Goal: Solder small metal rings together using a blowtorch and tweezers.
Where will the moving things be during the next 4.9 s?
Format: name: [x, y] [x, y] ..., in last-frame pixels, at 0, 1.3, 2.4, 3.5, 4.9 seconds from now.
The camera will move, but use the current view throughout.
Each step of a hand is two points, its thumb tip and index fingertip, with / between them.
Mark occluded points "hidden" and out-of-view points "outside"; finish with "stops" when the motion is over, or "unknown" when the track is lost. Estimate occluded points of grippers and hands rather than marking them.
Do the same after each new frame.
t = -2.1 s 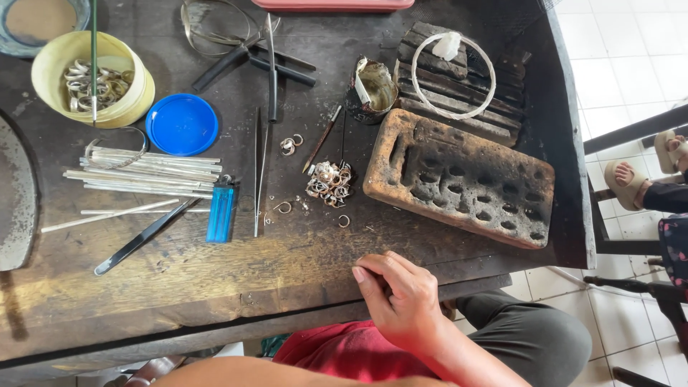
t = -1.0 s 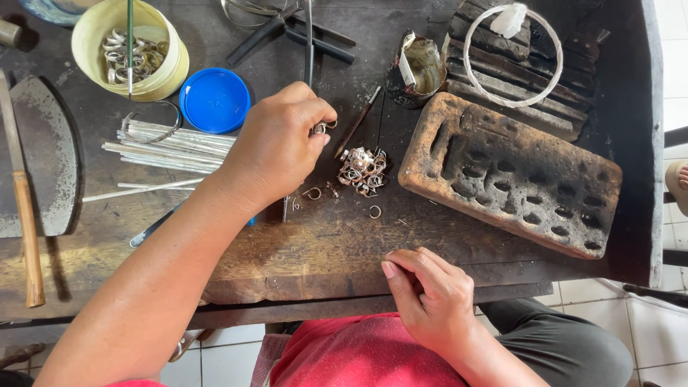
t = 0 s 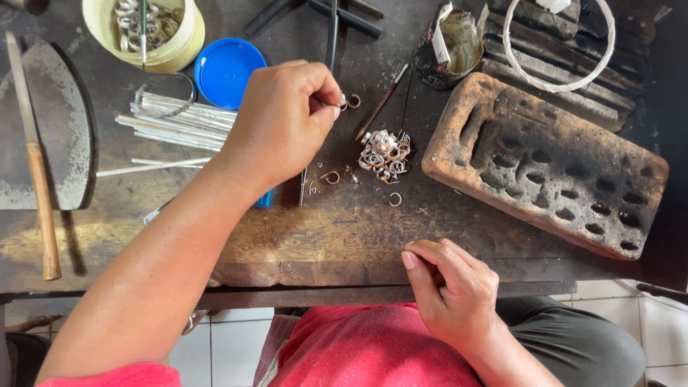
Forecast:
open silver ring: [342, 101] [419, 249] [415, 255] [548, 203] [519, 194]
left hand: [328, 110]/[336, 113] [411, 248]/[419, 251] [410, 255]/[410, 253] [428, 319]/[396, 312] [434, 317]/[412, 311]
right hand: [410, 254]/[408, 253] [423, 256]/[422, 256] [424, 264]/[426, 247] [566, 206]/[561, 210] [533, 192]/[546, 218]

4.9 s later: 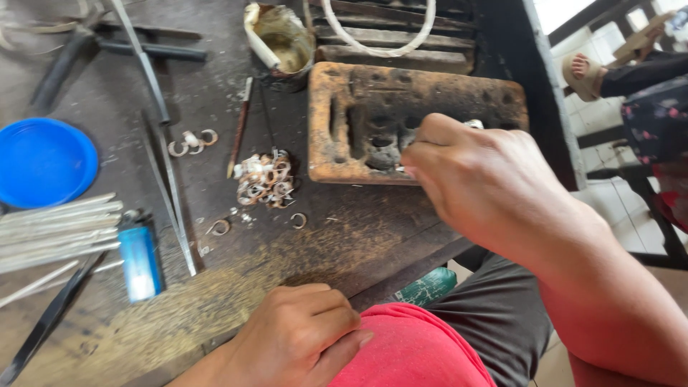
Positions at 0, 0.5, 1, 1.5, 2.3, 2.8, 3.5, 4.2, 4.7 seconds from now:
open silver ring: [190, 139] [190, 139] [190, 139] hidden hidden [271, 247] [343, 280] [330, 273] [338, 264]
left hand: [372, 331]/[351, 333] [363, 334]/[341, 337] [361, 333]/[330, 339] [347, 366]/[333, 350] [352, 357]/[336, 347] [346, 340]/[330, 341] [327, 297]/[327, 282] [308, 277]/[307, 284] [320, 275]/[320, 265]
right hand: [414, 161]/[436, 182] [422, 169]/[414, 158] [318, 204]/[302, 206] [182, 149]/[214, 136] [194, 130]/[202, 142] [237, 267]/[254, 239] [340, 295]/[351, 275] [334, 280]/[328, 260] [341, 266]/[336, 259]

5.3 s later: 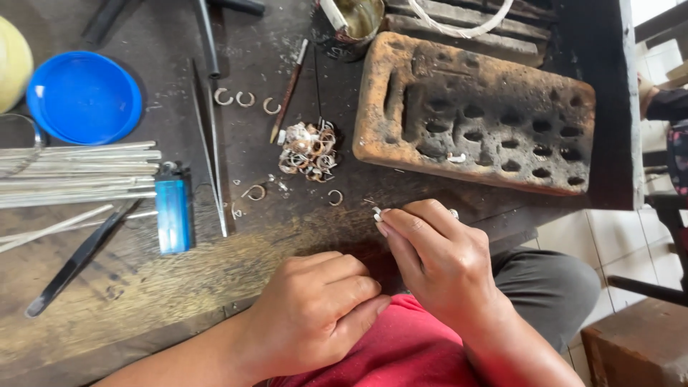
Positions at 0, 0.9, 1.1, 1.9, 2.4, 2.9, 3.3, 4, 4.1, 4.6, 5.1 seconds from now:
open silver ring: [378, 215] [350, 218] stops
open silver ring: [245, 99] [245, 99] [245, 99] [257, 108] [369, 229] stops
open silver ring: [272, 105] [272, 105] [289, 125] [344, 188] [381, 230] stops
open silver ring: [224, 97] [224, 97] [224, 97] [224, 97] [224, 97] [224, 97] [224, 97] [224, 97] [224, 97] [296, 152] [402, 232]
left hand: [392, 295]/[379, 299] [388, 308]/[371, 310] [384, 314]/[370, 316] [380, 313]/[359, 318] [387, 309]/[366, 312] [394, 305]/[375, 311] [398, 327]/[373, 325] [392, 355]/[354, 342] [391, 356]/[347, 343] [383, 353]/[358, 337] [397, 341]/[352, 338]
right hand: [387, 221]/[384, 217] [380, 244]/[373, 239] [272, 123]/[270, 125] [282, 110]/[261, 105] [393, 236]/[389, 218] [452, 254]/[419, 236] [442, 258]/[415, 237] [373, 270]/[348, 257] [347, 235]/[322, 228] [245, 99]/[255, 96] [401, 242]/[410, 234]

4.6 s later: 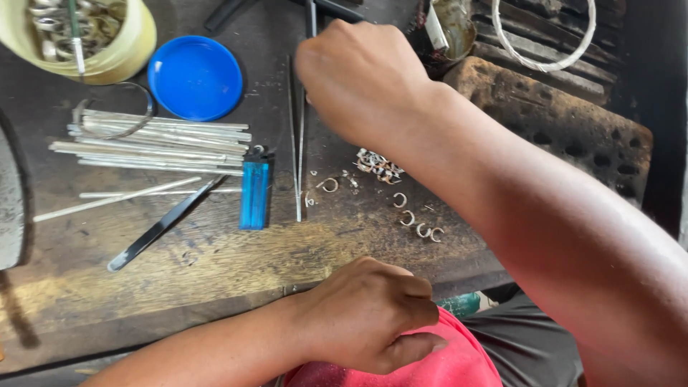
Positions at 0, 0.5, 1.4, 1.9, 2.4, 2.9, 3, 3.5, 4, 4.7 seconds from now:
open silver ring: [384, 149] [482, 229] hidden hidden hidden [471, 228] stops
tiny solder wire piece: [458, 180] [458, 180] [459, 182] [447, 191] [429, 199] stops
left hand: [443, 341]/[412, 326] [453, 333]/[407, 326] [456, 329]/[419, 321] [455, 329]/[417, 321] [452, 329]/[417, 319] [446, 329]/[420, 323] [447, 328]/[417, 323] [448, 333]/[414, 327] [443, 315]/[416, 312] [435, 260]/[414, 268]
right hand: [327, 92]/[336, 91] [481, 238]/[491, 231] [461, 226]/[466, 190] [460, 225]/[457, 189] [463, 238]/[443, 205] [449, 272]/[448, 261] [454, 271]/[452, 261] [449, 259]/[446, 256] [451, 262]/[449, 260] [440, 271]/[438, 259]

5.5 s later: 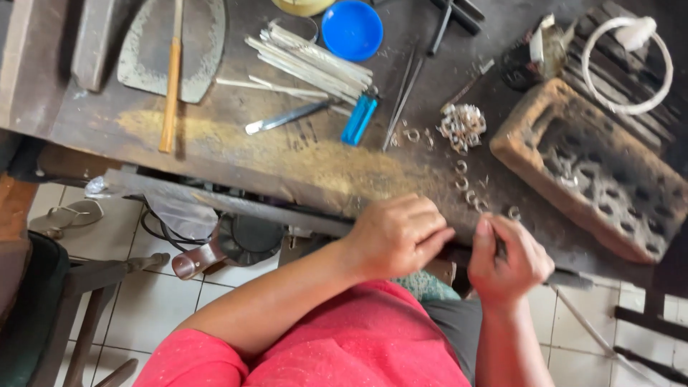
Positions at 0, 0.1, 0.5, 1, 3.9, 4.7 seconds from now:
dark wooden drawer: [333, 227] [333, 227] [359, 224] [355, 222] [380, 247] [380, 247]
left hand: [452, 228]/[435, 233] [438, 232]/[436, 230] [350, 233]/[348, 221] [340, 232]/[325, 211] [468, 87]/[431, 92] [452, 95]/[462, 87]
right hand: [488, 220]/[484, 225] [486, 217]/[481, 223] [442, 251]/[439, 249] [416, 251]/[433, 236] [484, 143]/[475, 146] [518, 108]/[518, 100]

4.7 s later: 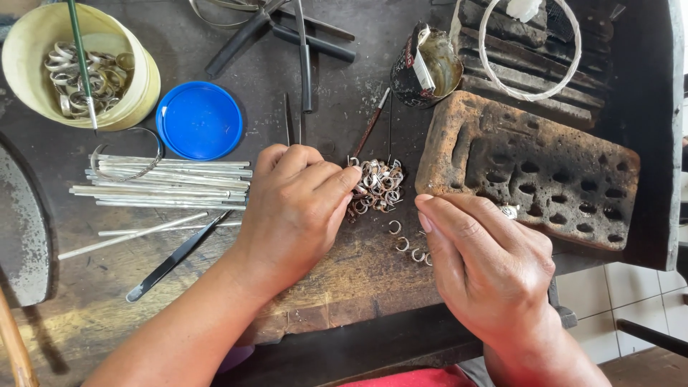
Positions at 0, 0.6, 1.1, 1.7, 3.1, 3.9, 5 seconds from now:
open silver ring: hidden [362, 196] [393, 240] [387, 239] [386, 237] [386, 243] [184, 147]
left hand: [348, 183]/[355, 174] [357, 198]/[364, 187] [393, 258]/[389, 240] [392, 251]/[392, 228] [378, 251]/[379, 232] [379, 249]/[381, 239] [337, 203]/[322, 204]
right hand: [428, 209]/[424, 199] [413, 225]/[411, 209] [397, 247]/[394, 229] [395, 238]/[393, 229] [399, 238]/[394, 236] [396, 245]/[391, 241] [426, 221]/[417, 214]

